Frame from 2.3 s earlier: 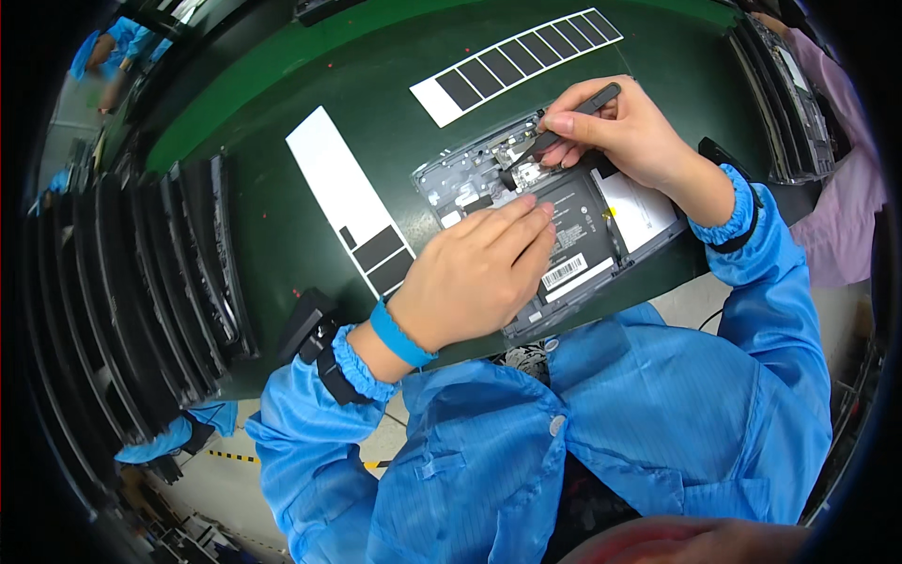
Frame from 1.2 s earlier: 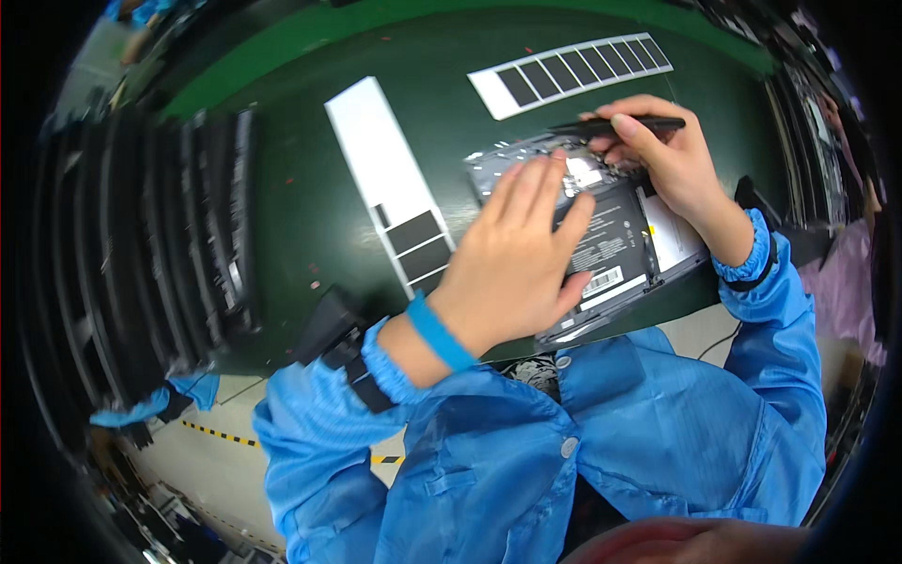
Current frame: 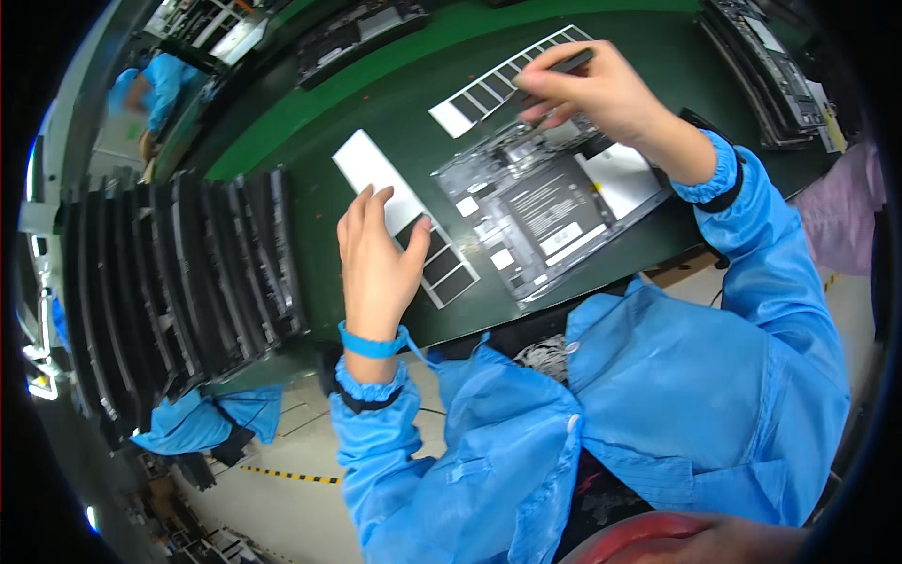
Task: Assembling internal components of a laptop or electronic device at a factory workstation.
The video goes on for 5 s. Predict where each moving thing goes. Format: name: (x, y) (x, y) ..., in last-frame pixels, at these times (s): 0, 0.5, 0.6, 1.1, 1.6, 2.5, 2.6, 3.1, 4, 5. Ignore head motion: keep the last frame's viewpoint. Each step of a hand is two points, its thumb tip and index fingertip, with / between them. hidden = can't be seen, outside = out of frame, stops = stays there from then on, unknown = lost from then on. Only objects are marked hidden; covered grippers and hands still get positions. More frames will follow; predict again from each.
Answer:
black tweezers: (557, 70) (628, 84) (633, 86) (627, 94) (624, 82) (645, 70) (646, 69) hidden hidden (660, 113)
open laptop chassis with battery: (552, 204) (552, 204) (552, 204) (552, 204) (552, 204) (552, 204) (552, 204) (568, 133) (409, 55) hidden
open laptop chassis with battery: hidden hidden hidden hidden hidden hidden hidden hidden (219, 68) (563, 190)
small black adhesive patch: (502, 148) (584, 102) (589, 106) (586, 115) hidden hidden hidden hidden hidden hidden
left hand: (425, 224)/(387, 191) (613, 194)/(612, 137) (611, 196)/(617, 149) (607, 202)/(617, 166) (610, 196)/(626, 153) (543, 120)/(515, 134) (512, 107)/(487, 110) (486, 189)/(480, 185) (227, 77)/(221, 74) (624, 410)/(634, 387)
right hand: (525, 79)/(516, 78) (627, 75)/(614, 80) (628, 77)/(618, 82) (626, 86)/(617, 90) (625, 77)/(612, 78) (631, 56)/(613, 60) (649, 54)/(629, 56) (672, 100)/(661, 67) (505, 8)/outside (646, 119)/(633, 91)

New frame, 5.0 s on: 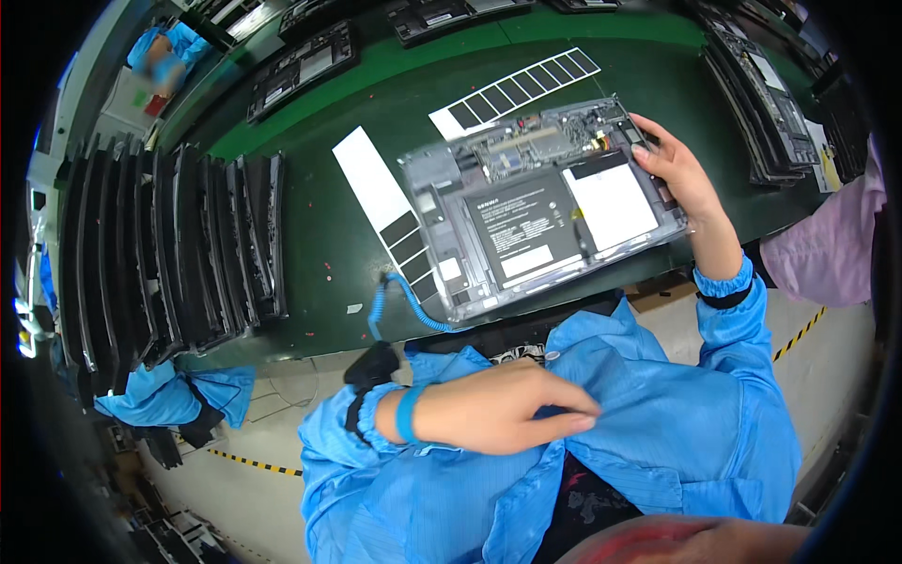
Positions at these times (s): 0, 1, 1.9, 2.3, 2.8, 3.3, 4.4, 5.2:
black tweezers: (645, 138) (487, 76) (487, 78) (488, 79) (579, 83) (584, 110) (581, 114) (418, 179)
small black adhesive patch: (462, 116) hidden hidden (452, 108) (521, 112) (532, 136) (540, 131) hidden
left hand: (583, 417)/(596, 396) (491, 145)/(459, 121) (491, 142)/(458, 113) (490, 142)/(458, 116) (467, 114)/(455, 113) (525, 141)/(513, 148) (534, 138)/(504, 151) (422, 245)/(392, 217)
right hand: (631, 143)/(623, 116) (474, 72)/(485, 78) (476, 78)/(480, 81) (478, 74)/(479, 79) (569, 71)/(560, 71) (580, 102)/(574, 108) (570, 110)/(568, 118) (408, 188)/(415, 177)

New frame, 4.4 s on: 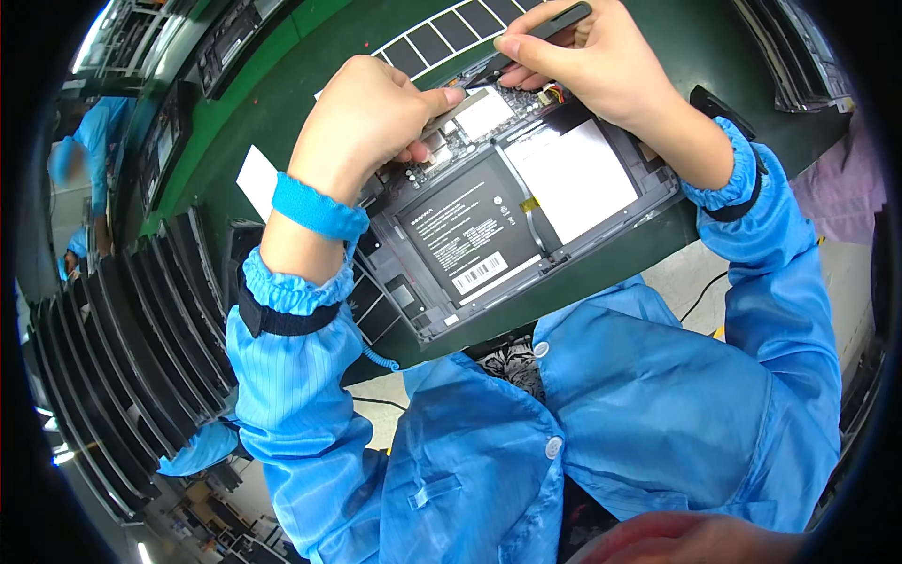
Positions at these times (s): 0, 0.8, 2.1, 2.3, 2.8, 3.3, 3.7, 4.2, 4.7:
black tweezers: (524, 41) (320, 200) (340, 153) (333, 170) (335, 195) (350, 149) (463, 75) (455, 79) (452, 85)
small black adhesive patch: hidden hidden hidden hidden hidden (333, 241) (406, 154) (406, 153) hidden
left hand: (464, 90)/(424, 121) (361, 262)/(320, 238) (354, 269)/(317, 240) (357, 268)/(315, 239) (365, 265)/(322, 236) (354, 274)/(321, 246) (446, 246)/(442, 204) (458, 253)/(463, 214) (488, 256)/(454, 181)
right hand: (505, 38)/(507, 50) (309, 219)/(320, 194) (314, 175)/(316, 164) (320, 189)/(328, 170) (322, 214)/(329, 194) (332, 168)/(336, 159) (444, 72)/(438, 76) (435, 82)/(435, 83) (433, 87)/(433, 86)

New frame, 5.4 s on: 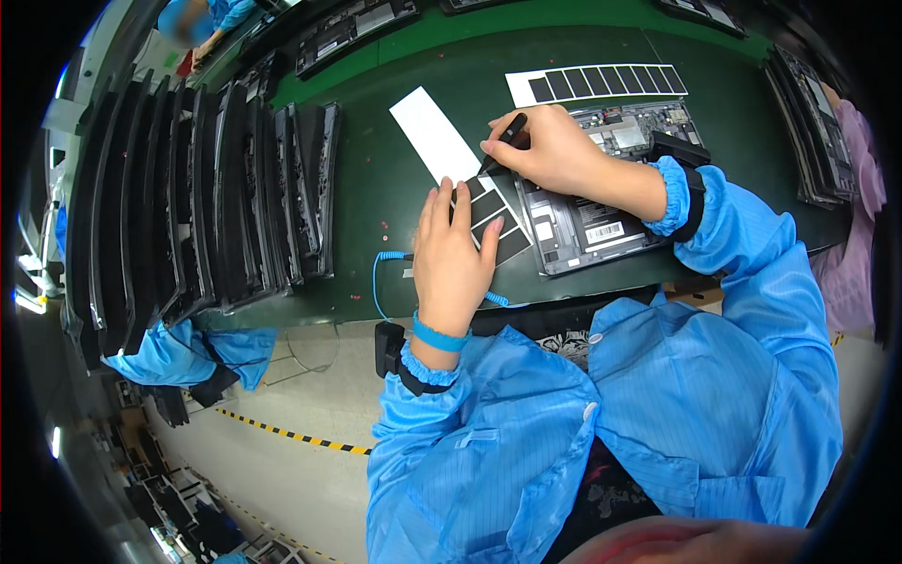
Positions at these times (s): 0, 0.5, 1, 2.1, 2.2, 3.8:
black tweezers: (502, 144) (505, 141) (696, 100) (702, 101) (705, 96) hidden
open laptop chassis with battery: (609, 186) (609, 186) (609, 186) (609, 186) (609, 186) (375, 3)
open laptop chassis with battery: (291, 61) (291, 61) (291, 61) hidden hidden outside
left hand: (492, 219)/(458, 187) (495, 218)/(461, 185) (651, 193)/(652, 142) (670, 217)/(682, 160) (674, 213)/(684, 154) outside
right hand: (489, 150)/(494, 142) (495, 141)/(492, 136) (693, 94)/(678, 91) (696, 94)/(681, 92) (709, 88)/(693, 83) outside

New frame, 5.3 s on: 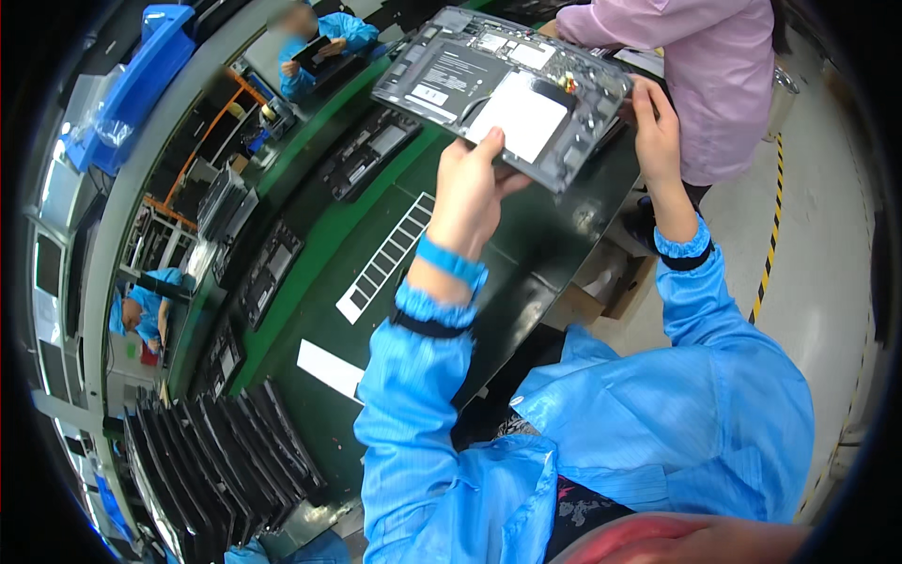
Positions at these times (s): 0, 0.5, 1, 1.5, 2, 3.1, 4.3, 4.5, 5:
black tweezers: hidden hidden hidden (656, 193) (497, 263) hidden (520, 226) (520, 222) (528, 225)
open laptop chassis with battery: (500, 96) (553, 72) (524, 107) (510, 134) stops
open laptop chassis with battery: (269, 274) (269, 274) (269, 274) (269, 274) (241, 295) (444, 332) (446, 303) stops
left hand: (495, 125)/(506, 125) (549, 78)/(518, 96) (530, 123)/(502, 125) (247, 295)/(246, 300) (232, 332)/(233, 337) (406, 393)/(421, 382) (515, 523)/(506, 552) (525, 540)/outside (521, 535)/outside
right hand: (636, 85)/(620, 79) (636, 69)/(625, 69) (623, 87)/(604, 88) (640, 202)/(639, 193) (504, 292)/(499, 289) (516, 255)/(507, 223) (523, 284)/(498, 233) (522, 283)/(501, 231) (528, 280)/(506, 232)

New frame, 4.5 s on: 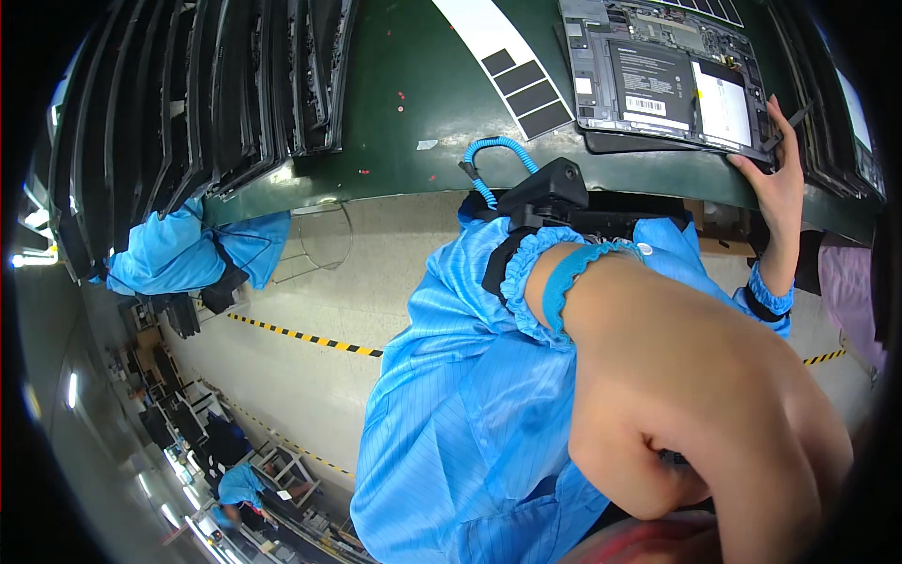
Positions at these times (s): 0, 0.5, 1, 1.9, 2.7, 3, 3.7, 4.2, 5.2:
black tweezers: (789, 127) (789, 136) (789, 129) (789, 122) outside outside outside (720, 0) (714, 28)
small black adhesive patch: hidden hidden hidden outside hidden hidden outside outside (673, 21)
left hand: (705, 504)/outside (704, 492)/outside (695, 214)/(720, 136) (505, 122)/(494, 76) (593, 15)/outside (597, 15)/outside (594, 14)/outside outside (653, 20)/(633, 28)
right hand: (735, 153)/(766, 105) (740, 157)/(766, 110) (736, 160)/(765, 111) (743, 161)/(774, 98) outside outside outside outside (712, 25)/(724, 20)

